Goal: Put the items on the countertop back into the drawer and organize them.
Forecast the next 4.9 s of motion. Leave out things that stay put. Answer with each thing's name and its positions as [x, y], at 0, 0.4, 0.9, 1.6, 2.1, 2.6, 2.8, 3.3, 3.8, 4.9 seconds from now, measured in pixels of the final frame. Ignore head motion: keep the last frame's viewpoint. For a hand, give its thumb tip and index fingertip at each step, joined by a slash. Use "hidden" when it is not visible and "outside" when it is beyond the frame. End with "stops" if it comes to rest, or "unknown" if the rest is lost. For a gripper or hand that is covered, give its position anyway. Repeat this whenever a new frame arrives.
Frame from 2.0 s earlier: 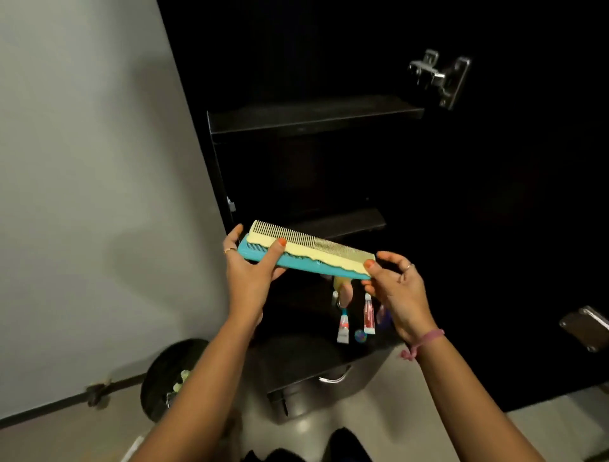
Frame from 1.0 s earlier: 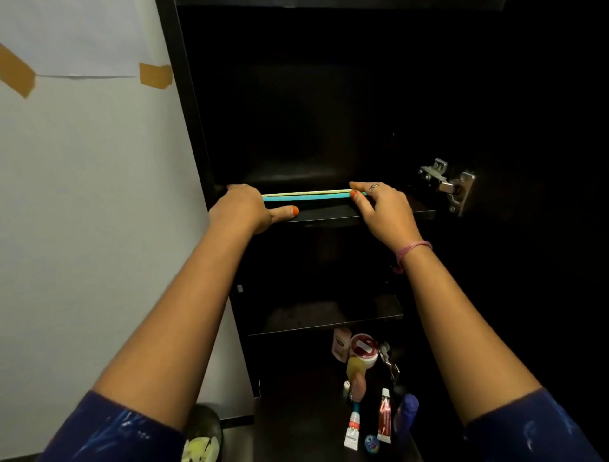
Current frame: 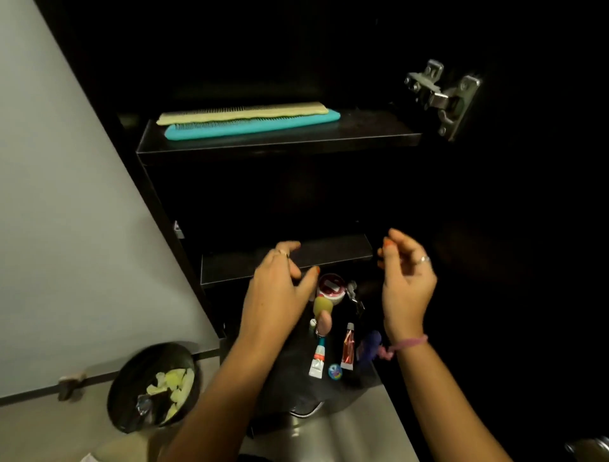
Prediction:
dark blue bottle: [369, 348] [369, 348] [372, 346] [309, 249] [213, 235] stops
pink Vaseline lotion bottle: [307, 285] [307, 285] [307, 285] [307, 285] [307, 285] [307, 285] [307, 285] [307, 285] [309, 288] [263, 228]
yellow squeeze bottle: [323, 306] [323, 306] [323, 306] [323, 306] [323, 306] [323, 306] [323, 306] [323, 306] [321, 306] [299, 226]
left hand: [315, 264]/[299, 241] [328, 355]/[326, 354] [332, 379]/[332, 376] [292, 367]/[293, 362] [239, 387]/[242, 381] [244, 393]/[249, 389] [259, 384]/[264, 383] [300, 297]/[289, 291] [310, 296]/[307, 300] [254, 212]/[265, 187]
right hand: [390, 245]/[392, 231] [372, 358]/[389, 348] [365, 344]/[371, 344] [306, 259]/[313, 237] [215, 238]/[222, 218] [246, 254]/[252, 227] [312, 287]/[311, 277] [322, 310]/[334, 294] [323, 303]/[324, 300] [308, 213]/[303, 203]

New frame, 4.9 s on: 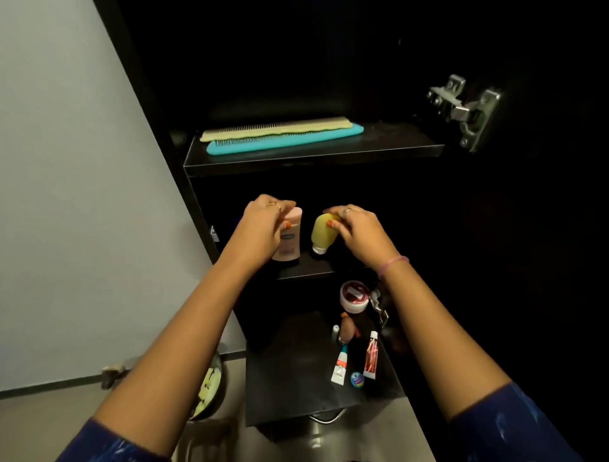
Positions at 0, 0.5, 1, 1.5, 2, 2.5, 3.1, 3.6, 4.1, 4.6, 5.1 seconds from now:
peach squeeze bottle: [347, 329] [347, 329] [347, 329] [347, 329] [348, 326] [361, 249] [342, 231] [344, 232] stops
small blue-green balm jar: [357, 379] [357, 379] [357, 379] [357, 379] [357, 379] [357, 379] [357, 379] [357, 379] [357, 379] [357, 379] [358, 364]
left hand: [281, 219]/[292, 196] [276, 217]/[274, 215] [274, 219]/[270, 207] [306, 288]/[303, 262] [317, 342]/[317, 332] [320, 335]/[323, 326] [315, 343]/[318, 333] [318, 344]/[321, 334] [322, 347]/[326, 340] [332, 359]/[331, 355] [350, 361]/[334, 347]
right hand: [332, 221]/[327, 211] [320, 224]/[320, 221] [322, 222]/[320, 202] [370, 300]/[368, 293] [349, 314]/[354, 323] [369, 248]/[364, 229] [349, 223]/[345, 207] [348, 227]/[346, 205] [375, 283]/[373, 274] [352, 383]/[357, 368] [354, 366]/[358, 352]

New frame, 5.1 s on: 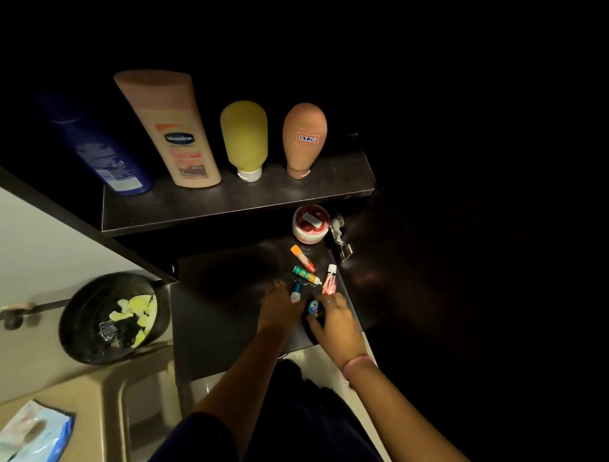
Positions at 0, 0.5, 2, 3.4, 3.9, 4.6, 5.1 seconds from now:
small blue-green balm jar: [314, 308] [345, 148] stops
white tube with teal cap: [296, 293] [296, 293] [278, 317] hidden outside outside outside
red tube with white cap: [329, 283] [329, 283] [327, 298] hidden hidden outside outside
left hand: [305, 302]/[286, 286] [285, 302]/[284, 303] [278, 342]/[268, 322] unknown
right hand: [310, 312]/[314, 294] [345, 153]/[348, 140] [316, 316]/[325, 300] unknown

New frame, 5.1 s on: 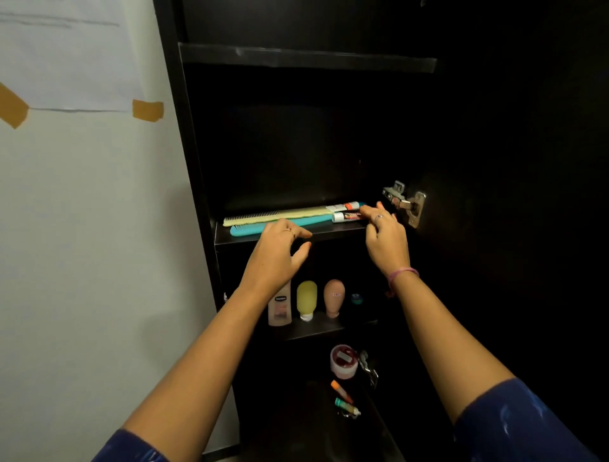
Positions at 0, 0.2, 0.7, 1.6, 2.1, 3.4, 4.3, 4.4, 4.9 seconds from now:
round pink cream jar: [344, 361] [344, 361] [344, 361] [332, 364] [305, 385] [255, 13] [251, 17] stops
left hand: [309, 240]/[311, 228] [316, 264]/[318, 253] [338, 376]/[336, 360] [346, 381]/[328, 363] [326, 412]/[292, 371] outside [291, 129]/[270, 82] [306, 189]/[287, 149] [346, 388]/[342, 359]
right hand: [373, 225]/[361, 207] [379, 241]/[373, 224] [369, 392]/[363, 381] [345, 389]/[343, 363] [321, 415]/[319, 380] [275, 5]/outside [324, 106]/[318, 84] [334, 169]/[329, 150] [372, 361]/[367, 353]

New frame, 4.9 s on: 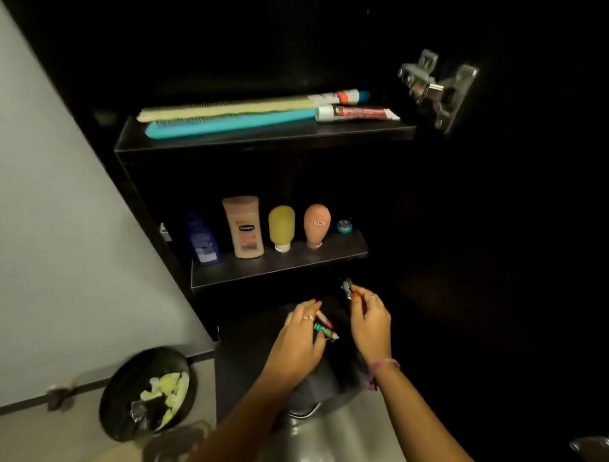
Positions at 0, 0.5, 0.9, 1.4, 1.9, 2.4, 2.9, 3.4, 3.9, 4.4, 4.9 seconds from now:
orange lip balm stick: [324, 319] [324, 319] [310, 326] [300, 340] [261, 228] hidden outside hidden hidden hidden outside
green lip balm stick: [325, 331] [325, 331] [327, 335] [339, 318] [346, 212] hidden outside outside outside outside outside
left hand: [323, 327]/[321, 296] [314, 324]/[318, 317] [296, 328]/[298, 324] [288, 346]/[289, 323] [237, 248]/[239, 234] unknown
right hand: [356, 297]/[351, 288] [326, 336]/[332, 327] [327, 341]/[329, 336] [339, 323]/[339, 314] [349, 216]/[348, 190] outside outside outside outside outside unknown

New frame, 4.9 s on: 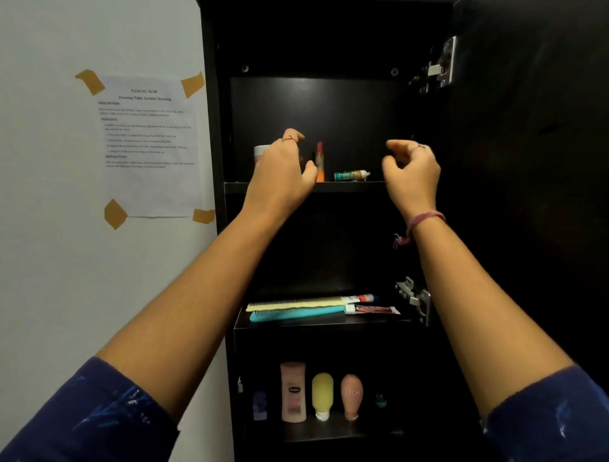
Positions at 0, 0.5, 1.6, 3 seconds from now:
black mirrored cabinet door: [533, 229] [533, 229] [502, 349] [354, 275]
left hand: [313, 158]/[302, 133] [249, 349]/[249, 325] outside [222, 442]/[223, 373]
right hand: [391, 155]/[390, 140] [551, 439]/outside outside [214, 376]/[225, 332]

